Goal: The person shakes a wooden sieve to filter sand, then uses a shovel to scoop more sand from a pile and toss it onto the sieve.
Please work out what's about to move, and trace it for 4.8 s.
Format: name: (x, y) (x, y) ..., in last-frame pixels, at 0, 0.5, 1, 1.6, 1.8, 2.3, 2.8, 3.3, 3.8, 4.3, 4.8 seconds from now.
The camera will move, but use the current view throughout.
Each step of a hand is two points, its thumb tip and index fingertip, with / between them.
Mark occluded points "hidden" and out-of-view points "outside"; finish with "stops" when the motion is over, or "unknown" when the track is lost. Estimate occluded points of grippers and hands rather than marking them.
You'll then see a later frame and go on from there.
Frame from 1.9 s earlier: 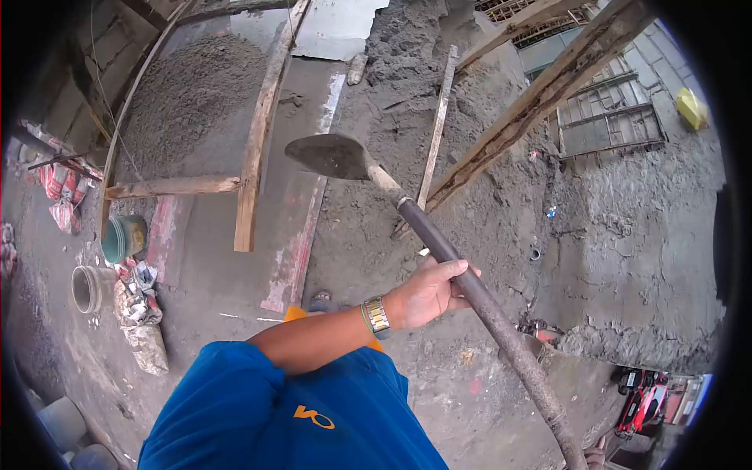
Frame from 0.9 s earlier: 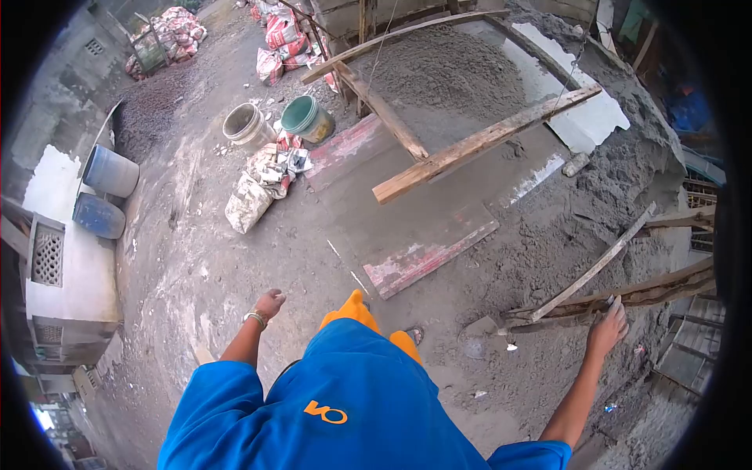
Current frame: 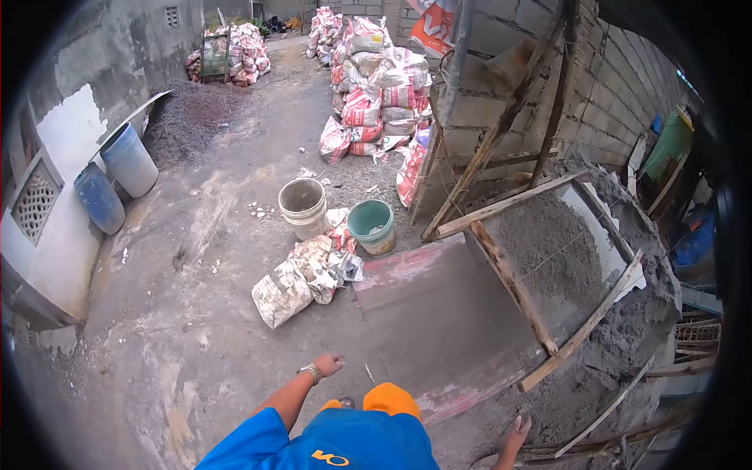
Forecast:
wooden-framed mesh sieve: (552, 253) (552, 253) (552, 253) (552, 259) (551, 258) (555, 243) (553, 246) (551, 238) (540, 241) (547, 248) (542, 259)
left hand: (344, 363)/(342, 356) (322, 339)/(325, 337) (443, 215)/(438, 208) (461, 210)/(456, 224) (463, 203)/(459, 219) (461, 198)/(455, 216) (455, 206)/(452, 219) (455, 197)/(453, 209) (441, 207)/(438, 218) (445, 195)/(440, 210) (451, 197)/(446, 212)
right hand: (519, 416)/(527, 413) (526, 385)/(539, 391) (532, 315)/(543, 320) (524, 262)/(523, 268) (525, 270)/(525, 275) (574, 232)/(573, 235) (579, 61)/(581, 62) (567, 54)/(568, 56) (540, 104)/(546, 100) (534, 372)/(521, 392) (539, 376)/(517, 386)

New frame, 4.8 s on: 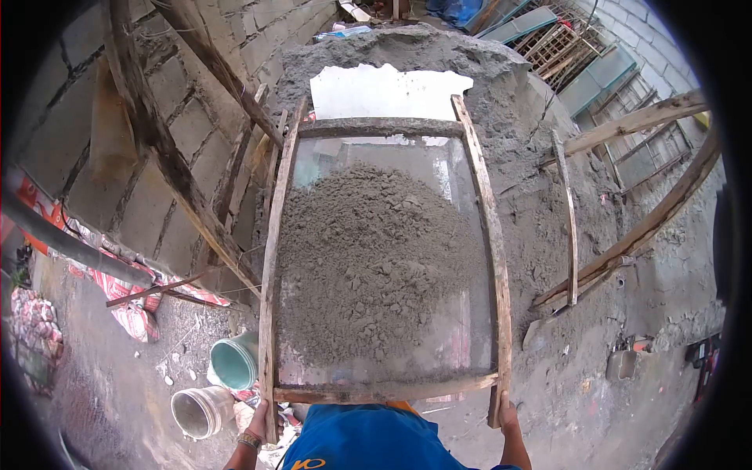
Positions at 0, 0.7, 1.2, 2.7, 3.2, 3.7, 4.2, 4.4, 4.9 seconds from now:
wooden-framed mesh sieve: (383, 258) (391, 260) (392, 209) (416, 230) (384, 289) (396, 246) (396, 270) (399, 251) (397, 312)
left hand: (261, 395)/(279, 406) (278, 411)/(296, 420) (256, 302)/(271, 324) (263, 327)/(275, 347) (252, 407)/(265, 417) (259, 355)/(274, 371) (272, 387)/(287, 400) (266, 347)/(279, 364) (270, 427)/(288, 433)
right hand: (506, 386)/(495, 396) (505, 391)/(506, 388) (529, 323)/(532, 327) (516, 346)/(519, 352) (464, 434)/(468, 430) (522, 357)/(527, 359) (495, 390)/(500, 391) (530, 352)/(535, 356) (486, 426)/(489, 422)

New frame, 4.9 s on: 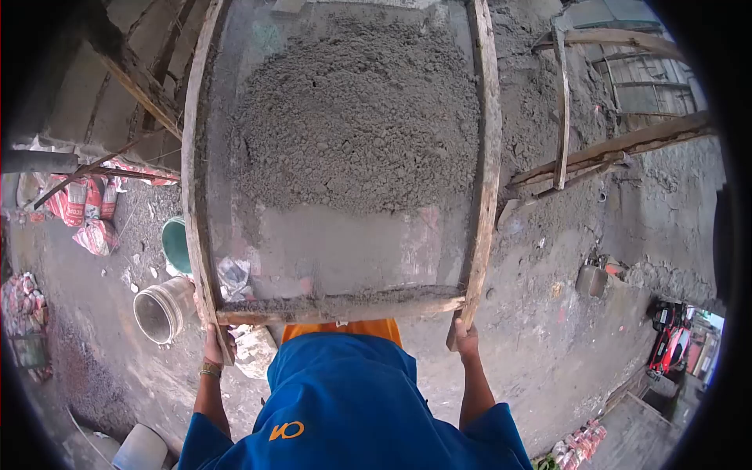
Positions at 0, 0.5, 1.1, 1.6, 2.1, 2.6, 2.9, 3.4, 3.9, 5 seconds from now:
wooden-framed mesh sieve: (347, 141) (348, 99) (342, 34) (346, 122) (338, 34) (344, 95) (382, 22) (346, 109) (346, 49) (341, 119)
left hand: (205, 313)/(227, 319) (181, 249)/(205, 264) (166, 180)/(187, 207) (201, 311)/(221, 318) (160, 174)/(179, 200) (187, 271)/(209, 283) (155, 160)/(175, 187) (188, 284)/(211, 295) (175, 225)/(195, 243) (195, 305)/(213, 312)
right hand: (459, 311)/(461, 307) (493, 256)/(495, 258) (505, 201)/(505, 215) (452, 321)/(457, 314) (510, 200)/(509, 211) (455, 286)/(459, 282) (514, 191)/(518, 203) (449, 302)/(454, 302) (481, 251)/(489, 252) (444, 316)/(449, 309)

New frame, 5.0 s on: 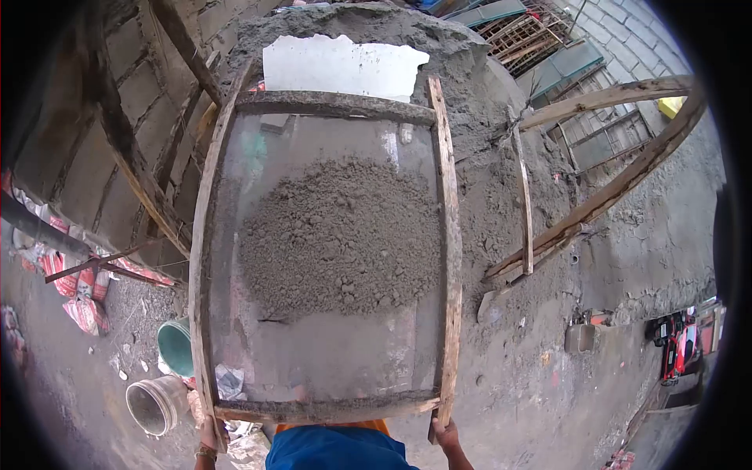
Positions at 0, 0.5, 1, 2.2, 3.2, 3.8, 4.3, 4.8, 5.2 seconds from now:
wooden-framed mesh sieve: (329, 253) (378, 223) (372, 247) (320, 225) (328, 254) (330, 188) (325, 246) (322, 232) (321, 230)
left hand: (203, 410)/(220, 418) (175, 301)/(189, 316) (201, 332)/(212, 349) (184, 337)/(200, 354) (202, 410)/(220, 423) (171, 292)/(188, 321) (201, 397)/(218, 409) (190, 356)/(208, 374) (196, 375)/(213, 393)
right hand: (435, 411)/(439, 404) (473, 338)/(478, 338) (454, 365)/(460, 363) (454, 353)/(463, 352) (440, 417)/(438, 413) (475, 300)/(483, 309) (431, 401)/(433, 397) (451, 370)/(454, 370) (438, 377)/(443, 377)

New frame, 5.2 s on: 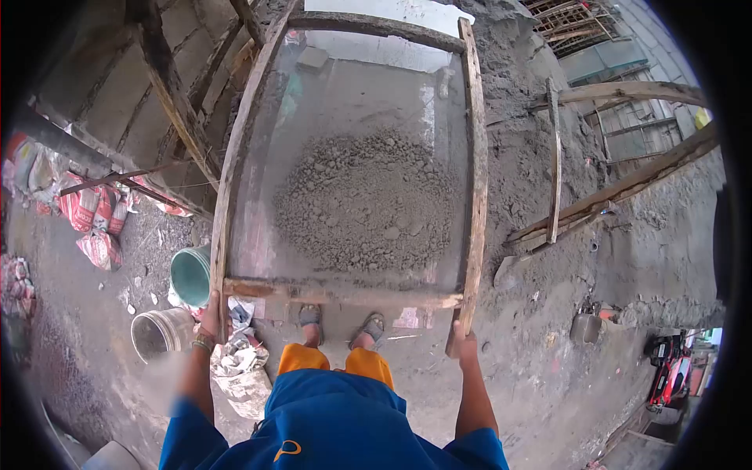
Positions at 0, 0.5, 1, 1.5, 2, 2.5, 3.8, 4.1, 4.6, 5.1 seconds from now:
wooden-framed mesh sieve: (362, 153) (359, 160) (371, 96) (355, 186) (389, 78) (355, 168) (379, 73) (359, 172) (361, 111) (350, 218)
left hand: (211, 292)/(225, 313) (210, 300)/(223, 318) (210, 215)/(223, 245) (211, 341)/(226, 356) (205, 177)/(216, 209) (210, 304)/(224, 316) (208, 163)/(216, 199) (210, 319)/(225, 333) (213, 175)/(220, 206) (211, 337)/(228, 347)
right hand: (458, 322)/(461, 325) (455, 336)/(459, 336) (484, 261)/(489, 278) (442, 372)/(445, 367) (504, 230)/(514, 252) (444, 337)/(451, 340) (507, 218)/(511, 232) (445, 350)/(447, 347) (501, 223)/(508, 242) (446, 360)/(447, 357)

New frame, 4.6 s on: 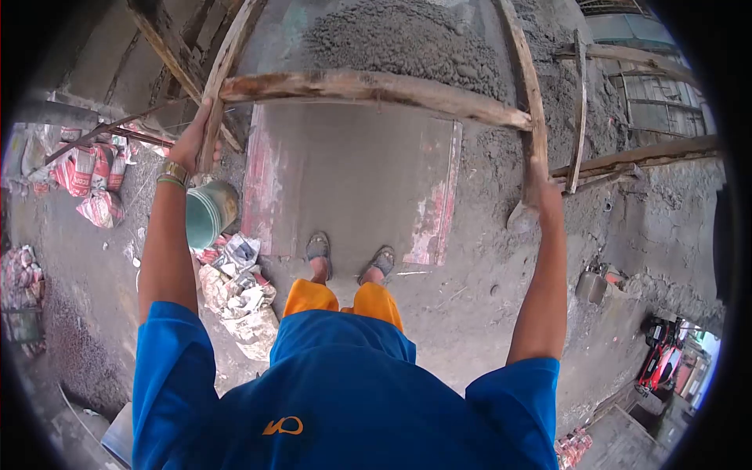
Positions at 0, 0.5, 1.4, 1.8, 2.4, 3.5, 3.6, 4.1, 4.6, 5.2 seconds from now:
wooden-framed mesh sieve: (382, 23) (363, 144) (363, 142) (386, 47) (372, 136) (375, 63) (373, 25) (362, 100) (386, 6) (374, 124)
left hand: (208, 101)/(217, 134) (214, 280)/(233, 290) (215, 292)/(233, 299) (197, 133)/(211, 167) (221, 316)/(237, 322) (207, 207)/(221, 232) (200, 136)/(210, 167) (202, 259)/(215, 272) (207, 109)/(216, 143) (223, 294)/(238, 304)
right hand: (531, 161)/(535, 182) (461, 302)/(462, 299) (458, 315)/(459, 311) (535, 182)/(535, 200) (455, 331)/(458, 324) (472, 251)/(475, 255) (506, 195)/(512, 211) (449, 302)/(449, 299) (524, 163)/(526, 186) (461, 312)/(462, 307)

